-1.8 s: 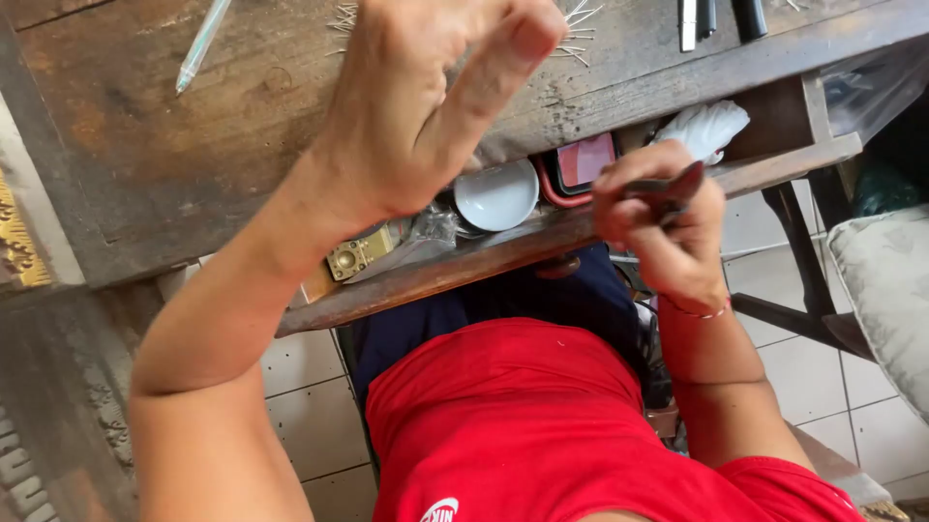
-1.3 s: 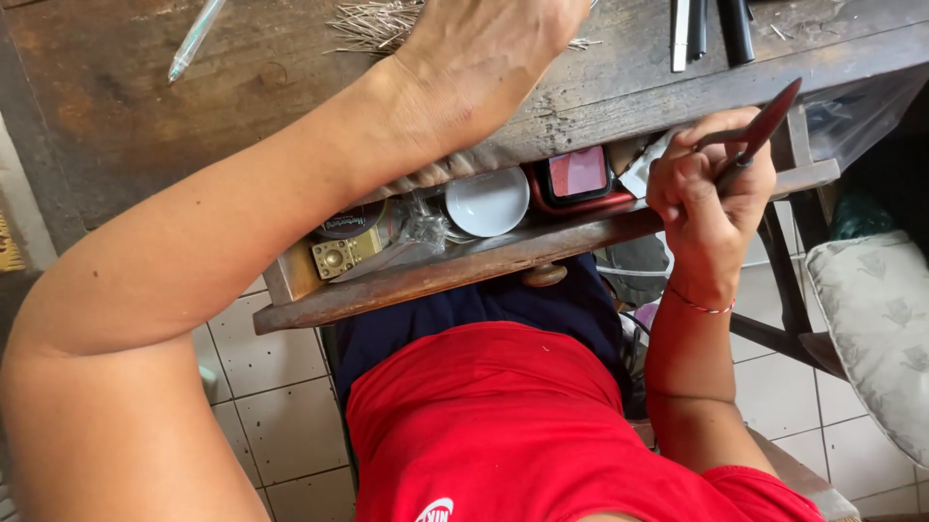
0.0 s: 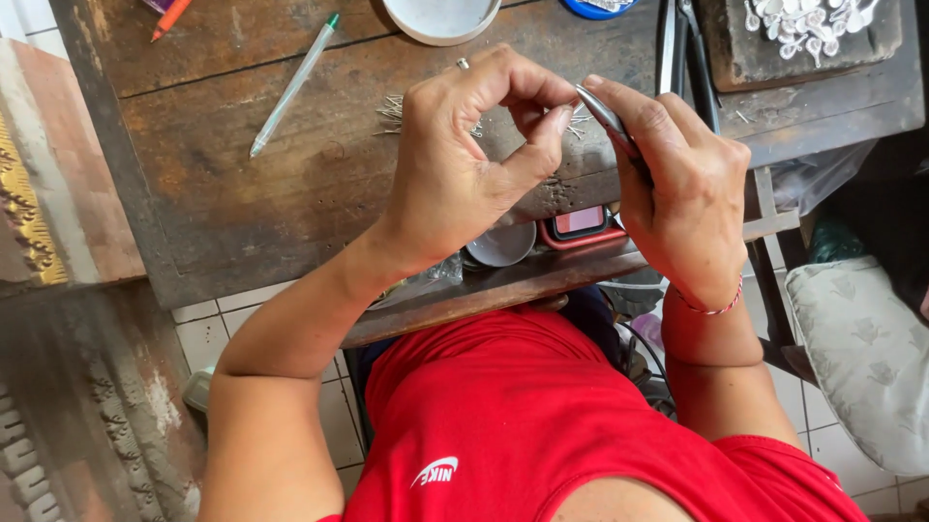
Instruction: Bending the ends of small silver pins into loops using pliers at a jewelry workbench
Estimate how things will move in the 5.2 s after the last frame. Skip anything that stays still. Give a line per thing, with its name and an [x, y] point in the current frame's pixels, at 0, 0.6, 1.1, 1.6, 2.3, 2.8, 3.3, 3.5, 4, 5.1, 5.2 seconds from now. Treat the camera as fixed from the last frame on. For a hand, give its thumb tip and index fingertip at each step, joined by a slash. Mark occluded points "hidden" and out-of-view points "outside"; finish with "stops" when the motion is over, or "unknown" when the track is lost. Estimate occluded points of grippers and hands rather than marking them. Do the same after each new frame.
metal pliers: [618, 133] [620, 150] [627, 157] [607, 147] [595, 157] [592, 170] [589, 184] [592, 184] [584, 175] [611, 221] [612, 220]
small silver pin: [572, 107] [579, 108] [585, 108] [565, 106] [563, 110] [563, 119] [562, 128] [565, 130] [516, 129] [586, 180] [585, 181]
left hand: [565, 110]/[565, 111] [578, 117]/[571, 91] [562, 124]/[561, 128] [549, 120]/[557, 114] [551, 130]/[553, 121] [544, 123]/[551, 119] [546, 131]/[554, 133] [549, 133]/[558, 134] [548, 124]/[529, 134] [572, 183]/[565, 182] [572, 186]/[567, 184]
right hand: [621, 124]/[595, 88] [604, 151]/[577, 117] [610, 146]/[592, 131] [614, 132]/[586, 99] [585, 139]/[581, 105] [567, 186]/[532, 202] [579, 205]/[547, 235] [583, 208]/[552, 238] [563, 193]/[545, 223] [586, 245]/[564, 210] [586, 241]/[567, 205]

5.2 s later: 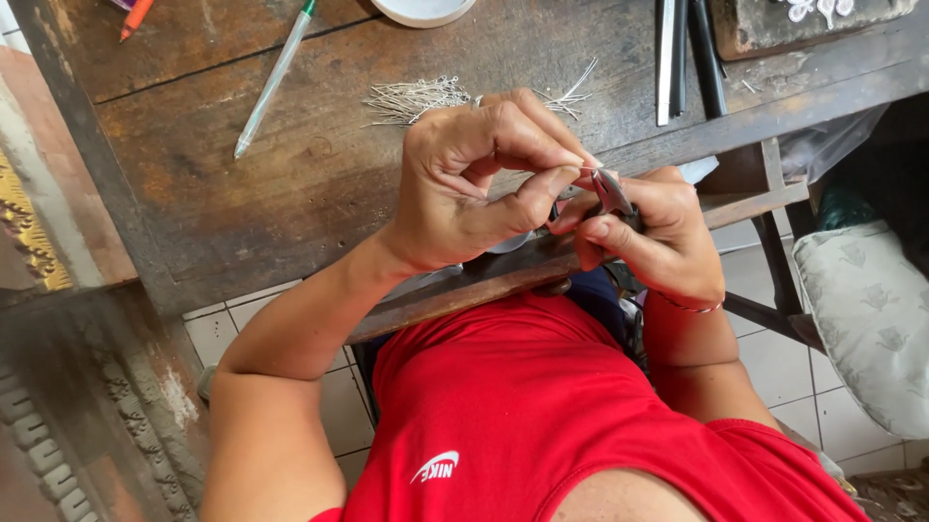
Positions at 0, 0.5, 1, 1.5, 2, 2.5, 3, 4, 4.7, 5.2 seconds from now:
metal pliers: [615, 203] [615, 196] [619, 212] [609, 194] [625, 173] [619, 177] [623, 154] [621, 171] [651, 155] [626, 164]
small silver pin: [586, 168] [589, 163] [596, 189] [584, 159] [587, 153] [585, 155] [576, 119] [581, 154] [581, 133] [588, 137]
left hand: [573, 173]/[568, 173] [575, 171]/[575, 171] [587, 196]/[586, 192] [576, 171]/[572, 171] [578, 164]/[575, 163] [571, 164]/[578, 158] [560, 135]/[562, 127] [576, 161]/[581, 156] [567, 146]/[569, 139] [576, 147]/[586, 140]
right hand: [589, 226]/[568, 189] [582, 203]/[577, 216] [586, 222]/[588, 176] [587, 187]/[583, 195] [620, 163]/[606, 107] [616, 174]/[590, 122] [603, 135]/[593, 104] [618, 125]/[609, 101] [633, 135]/[612, 94] [606, 155]/[599, 134]

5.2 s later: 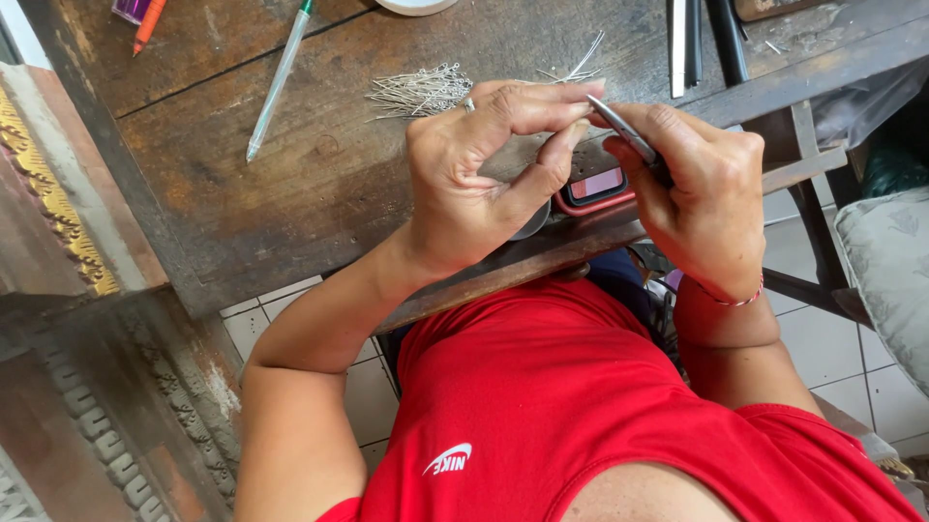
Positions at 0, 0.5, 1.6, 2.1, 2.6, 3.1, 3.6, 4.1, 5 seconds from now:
metal pliers: [634, 141] [656, 152] [748, 155] [742, 183] [745, 171] [728, 170] [592, 108] [630, 35] [639, 86]
small silver pin: [588, 116] [584, 144] [430, 138] [430, 138] [430, 138] [430, 138] hidden hidden hidden
phone with pink screen: [597, 186] [597, 186] [597, 186] [597, 186] [582, 197] hidden hidden hidden hidden
left hand: [575, 128]/[583, 120] [579, 148]/[582, 143] [456, 124]/[434, 100] [559, 208]/[563, 192] [566, 223]/[558, 224] [618, 218]/[618, 183] [486, 72]/[489, 72] [488, 69]/[486, 69] [484, 85]/[496, 85]
right hand: [612, 133]/[604, 112] [633, 147]/[610, 133] [693, 153]/[686, 154] [693, 186]/[677, 183] [695, 176]/[677, 173] [675, 162]/[670, 167] [591, 113]/[595, 89] [621, 54]/[644, 35] [578, 110]/[602, 61]

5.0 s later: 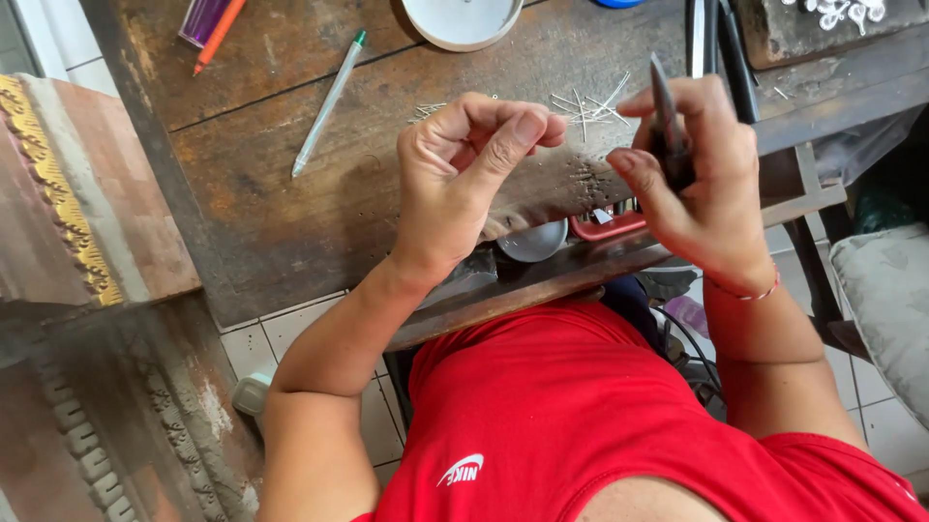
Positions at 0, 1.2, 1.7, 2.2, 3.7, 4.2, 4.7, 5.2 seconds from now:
metal pliers: [669, 130] [643, 150] [628, 177] [612, 182] [618, 195] [615, 199] [598, 197] [624, 210]
small silver pin: [552, 119] [553, 134] [565, 145] [575, 139] [588, 160] [590, 171] [584, 164] [592, 187]
left hand: [539, 126]/[547, 126] [541, 136]/[529, 153] [580, 166]/[576, 135] [558, 149]/[561, 145] [572, 173]/[566, 167] [574, 179]/[568, 179] [576, 180]/[565, 180] [579, 194]/[572, 189]
right hand: [612, 149]/[636, 108] [633, 133]/[627, 116] [603, 174]/[591, 160] [585, 199]/[562, 189] [601, 220]/[576, 172] [589, 203]/[581, 209] [583, 200]/[582, 175] [595, 231]/[579, 241]

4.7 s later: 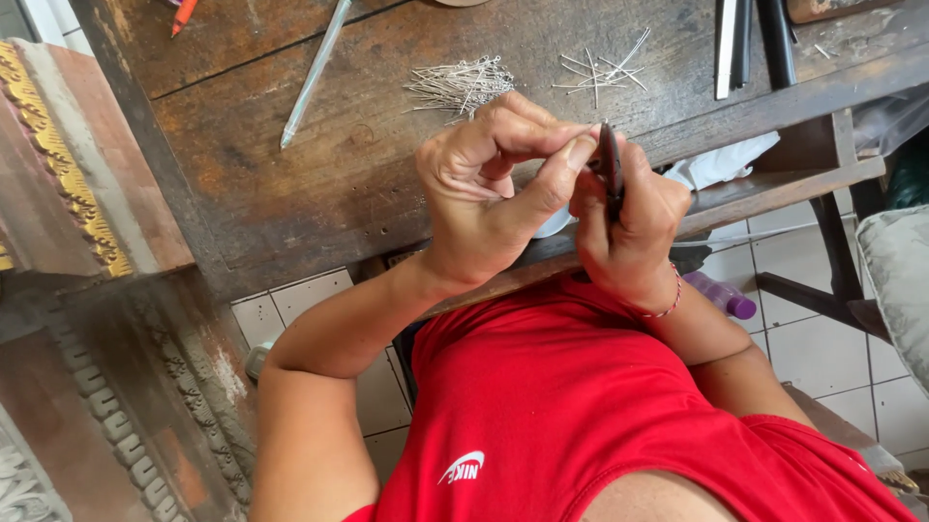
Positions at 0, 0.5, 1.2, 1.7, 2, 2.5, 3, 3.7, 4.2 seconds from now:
metal pliers: [611, 168] [638, 183] [637, 180] [625, 175] [619, 167] [635, 151] [617, 145] [653, 136] [626, 147]
small silver pin: [595, 132] [604, 157] [604, 151] [601, 136] [595, 129] [596, 110] [557, 128] [593, 108] [584, 122]
left hand: [586, 150]/[573, 150] [588, 165]/[580, 160] [595, 161]/[583, 158] [592, 153]/[582, 157] [583, 146]/[579, 144] [583, 131]/[583, 123] [584, 120]/[578, 123] [577, 112]/[585, 120] [578, 122]/[588, 127]
right hand: [593, 171]/[594, 143] [605, 206]/[588, 217] [603, 189]/[594, 187] [604, 177]/[611, 195] [610, 163]/[605, 147] [624, 155]/[604, 126] [615, 146]/[617, 138] [671, 131]/[638, 79] [652, 147]/[611, 97]

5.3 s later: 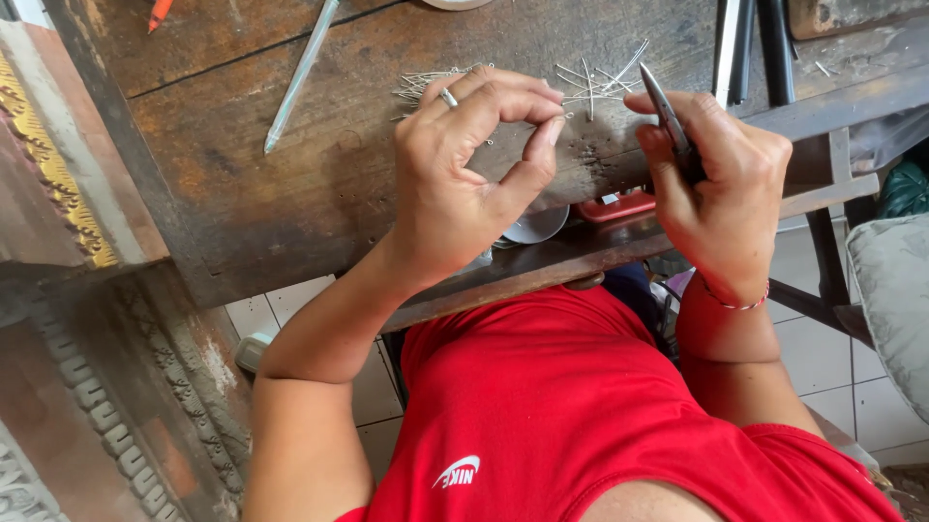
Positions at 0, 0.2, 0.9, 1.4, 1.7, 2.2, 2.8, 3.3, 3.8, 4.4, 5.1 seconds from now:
metal pliers: [671, 123] [659, 120] [626, 90] [788, 120] [676, 126] [623, 128] [604, 125] [665, 124] [617, 144] [600, 190] [611, 176]
small silver pin: [563, 115] [491, 116] hidden hidden hidden hidden hidden hidden hidden hidden hidden
small silver pin: hidden hidden hidden [572, 116] [563, 124] [559, 128] [572, 123] [571, 116] [570, 110] [525, 144] [575, 145]
left hand: [549, 118]/[549, 126] [480, 113]/[482, 118] [512, 109]/[443, 1] [570, 117]/[561, 122] [551, 124]/[548, 145] [549, 133]/[540, 151] [558, 127]/[558, 135] [566, 143]/[547, 94] [556, 132]/[553, 123] [558, 157]/[560, 148] [562, 160]/[554, 162]
right hand: [652, 117]/[636, 102] [640, 115]/[644, 112] [630, 103]/[628, 90] [692, 101]/[763, 83] [652, 117]/[644, 94] [612, 120]/[592, 74] [607, 119]/[590, 82] [653, 108]/[644, 73] [593, 138]/[582, 107] [590, 222]/[558, 239] [583, 179]/[572, 184]

